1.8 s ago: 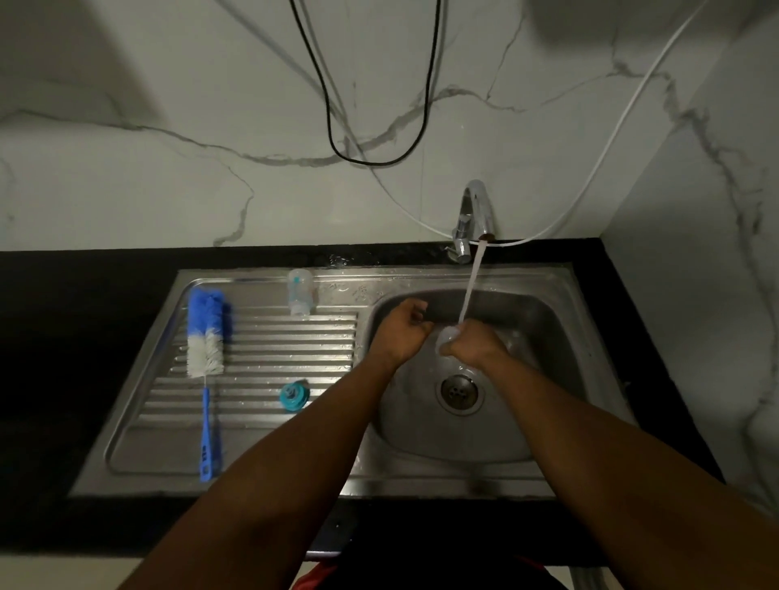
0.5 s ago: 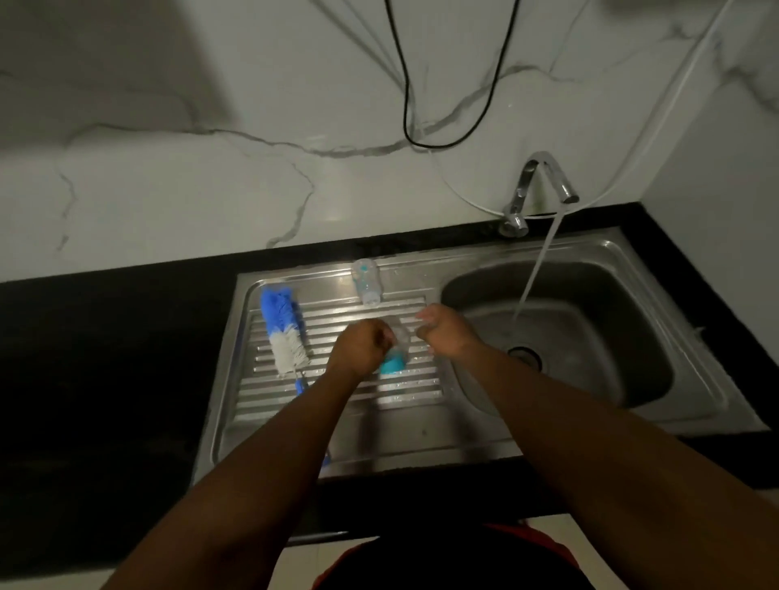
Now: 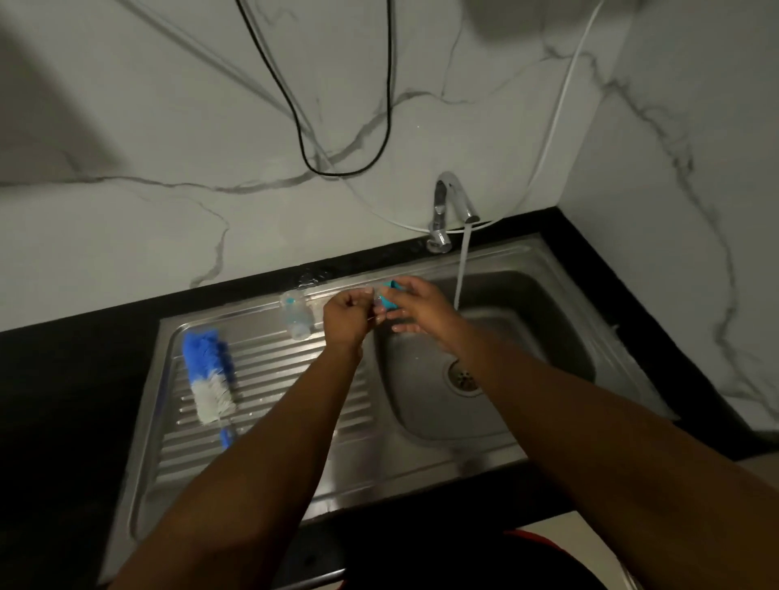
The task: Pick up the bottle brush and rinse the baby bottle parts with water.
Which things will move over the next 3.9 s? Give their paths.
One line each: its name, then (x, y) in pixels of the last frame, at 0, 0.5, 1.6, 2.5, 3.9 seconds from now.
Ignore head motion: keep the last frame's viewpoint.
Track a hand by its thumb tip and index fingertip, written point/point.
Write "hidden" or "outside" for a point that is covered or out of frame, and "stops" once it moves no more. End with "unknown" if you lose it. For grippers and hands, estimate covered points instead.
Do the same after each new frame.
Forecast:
teal bottle ring with nipple: (389, 296) (475, 266) (459, 284) (457, 285) (351, 347)
left hand: (370, 294)/(375, 299) (449, 281)/(453, 278) (449, 282)/(460, 289) (451, 277)/(468, 286) (325, 348)/(329, 351)
right hand: (384, 292)/(388, 283) (460, 282)/(474, 256) (454, 296)/(455, 278) (449, 288)/(450, 284) (341, 340)/(359, 346)

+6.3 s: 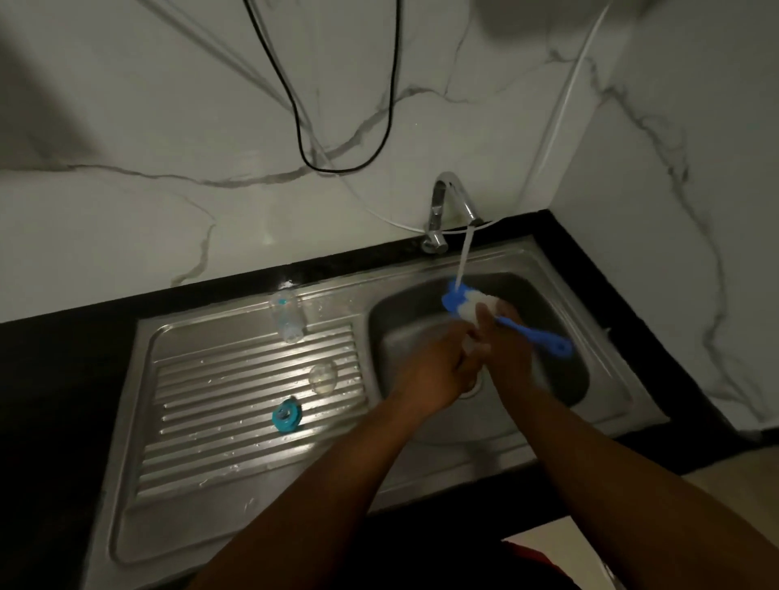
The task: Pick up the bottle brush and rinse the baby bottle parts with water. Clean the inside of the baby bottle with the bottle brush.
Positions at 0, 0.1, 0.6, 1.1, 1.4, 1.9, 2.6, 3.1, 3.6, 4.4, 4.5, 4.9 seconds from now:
blue and white bottle brush: (489, 310) (489, 303) (492, 299) (490, 320) (485, 319) (509, 312) (509, 298) (531, 302) (541, 301) (568, 272) (562, 275) (567, 269)
clear baby bottle: (288, 316) (288, 316) (288, 316) (299, 317) (323, 301) (457, 286) (441, 308) (457, 317) (467, 339) (433, 311) (430, 313) (438, 314)
left hand: (484, 344)/(482, 337) (477, 345)/(477, 338) (346, 284)/(348, 289) (287, 326)/(302, 299) (328, 317)/(309, 294) (465, 266)/(457, 292) (449, 286)/(437, 301) (476, 327)/(450, 298) (470, 349)/(460, 317) (456, 317)/(432, 288) (455, 319)/(429, 291) (457, 325)/(437, 289)
right hand: (481, 314)/(477, 315) (489, 299)/(488, 301) (496, 289)/(494, 293) (501, 309)/(497, 317) (498, 308)/(493, 316) (518, 300)/(511, 311) (520, 278)/(517, 303) (550, 287)/(542, 314) (558, 295)/(547, 310) (595, 253)/(577, 258) (592, 256)/(567, 268) (593, 246)/(571, 260)

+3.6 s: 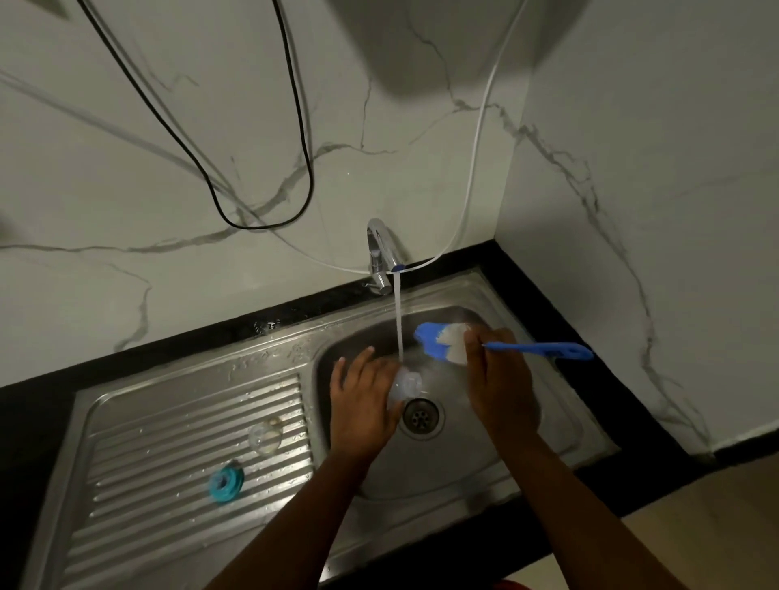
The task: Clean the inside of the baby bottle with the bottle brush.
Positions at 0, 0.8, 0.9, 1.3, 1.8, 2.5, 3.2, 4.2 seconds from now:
blue and white bottle brush: (461, 343) (481, 313) (475, 316) (478, 311) (483, 308) (443, 338) (429, 407) (395, 420)
clear baby bottle: (403, 384) (364, 359) (361, 362) (370, 361) (378, 364) (391, 361) (386, 349) (366, 354)
left hand: (405, 395)/(394, 362) (386, 364)/(362, 336) (385, 366)/(359, 339) (388, 372)/(366, 337) (399, 372)/(383, 336) (412, 373)/(397, 336) (400, 370)/(392, 336) (355, 340)/(384, 344)
right hand: (473, 337)/(468, 352) (504, 293)/(489, 298) (499, 297)/(480, 309) (497, 288)/(481, 302) (497, 283)/(482, 291) (451, 320)/(447, 340) (439, 413)/(427, 414) (390, 420)/(382, 446)

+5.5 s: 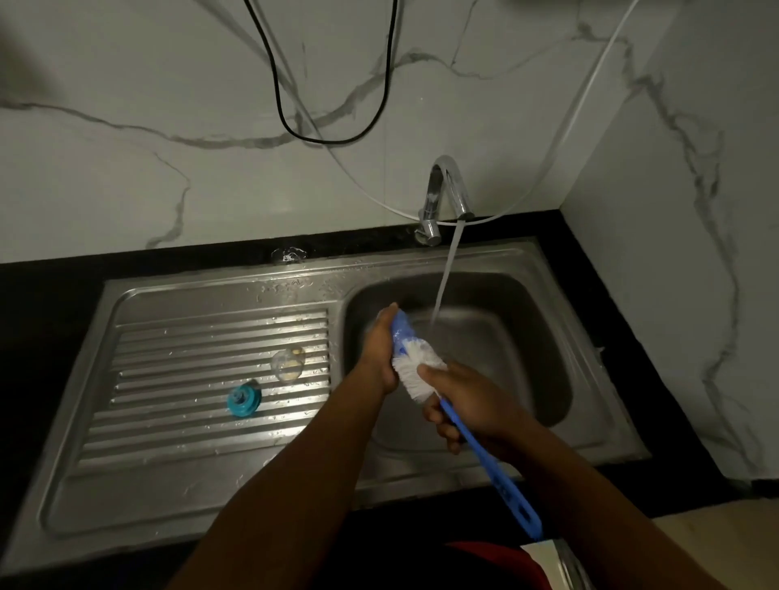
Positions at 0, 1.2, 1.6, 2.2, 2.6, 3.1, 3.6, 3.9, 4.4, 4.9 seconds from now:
blue and white bottle brush: (421, 375) hidden hidden (413, 363) (427, 358) (448, 373) (455, 378) (447, 375) (445, 373) (420, 398)
clear baby bottle: (400, 331) hidden hidden (385, 327) (403, 298) (419, 302) (427, 309) (421, 312) (428, 312) (400, 337)
right hand: (420, 364)/(412, 389) (411, 234)/(403, 232) unknown

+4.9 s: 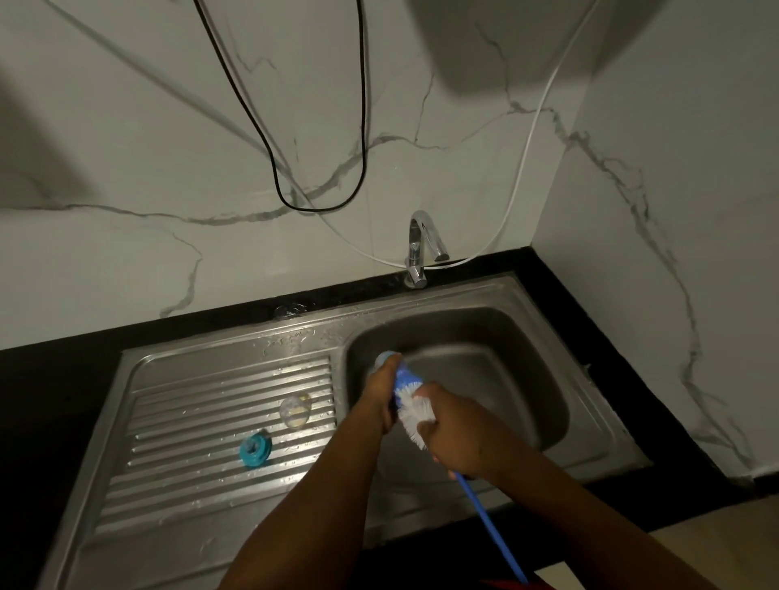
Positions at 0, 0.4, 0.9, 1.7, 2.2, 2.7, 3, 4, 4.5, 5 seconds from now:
blue and white bottle brush: (419, 420) (428, 401) (419, 390) (430, 370) (432, 367) (425, 375) (424, 368) (427, 385) (432, 369) (427, 371)
clear baby bottle: (398, 371) (404, 354) (402, 339) (399, 324) (406, 330) (403, 326) (400, 335) (406, 337) (416, 327) (404, 327)
left hand: (405, 356)/(413, 373) (405, 340)/(419, 359) (401, 320)/(417, 336) (409, 303)/(402, 310) (417, 308)/(410, 318) (414, 308)/(422, 321) (416, 314)/(407, 322) (416, 325)/(422, 333) (423, 314)/(430, 328) (416, 310)/(424, 326)
right hand: (424, 416)/(419, 399) (424, 392)/(434, 396) (415, 395)/(414, 375) (405, 381)/(430, 350) (423, 368)/(428, 369) (413, 352)/(402, 372) (411, 371)/(421, 389) (414, 364)/(406, 389) (424, 350)/(413, 375) (424, 355)/(408, 374)

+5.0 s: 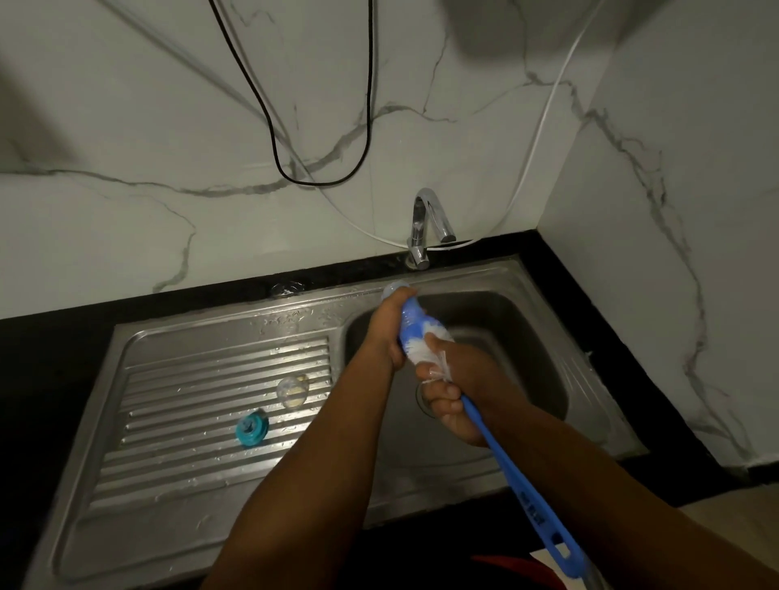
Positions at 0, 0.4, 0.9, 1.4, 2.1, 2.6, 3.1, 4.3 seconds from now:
blue and white bottle brush: (431, 356) (430, 362) (426, 360) (421, 373) (437, 353) (434, 355) (436, 358) (449, 339)
clear baby bottle: (407, 309) (406, 318) (413, 320) (412, 337) (417, 322) (415, 325) (421, 334) (448, 419)
left hand: (420, 292)/(427, 309) (418, 301)/(426, 316) (426, 310)/(434, 326) (427, 322)/(430, 336) (437, 334)/(430, 292) (434, 333)/(428, 302) (442, 344)/(433, 323) (462, 382)/(464, 403)
right hand: (428, 339)/(411, 358) (427, 349)/(415, 369) (423, 349)/(412, 371) (417, 366)/(410, 384) (429, 340)/(424, 365) (430, 344)/(426, 363) (435, 349)/(428, 364) (445, 336)/(437, 357)

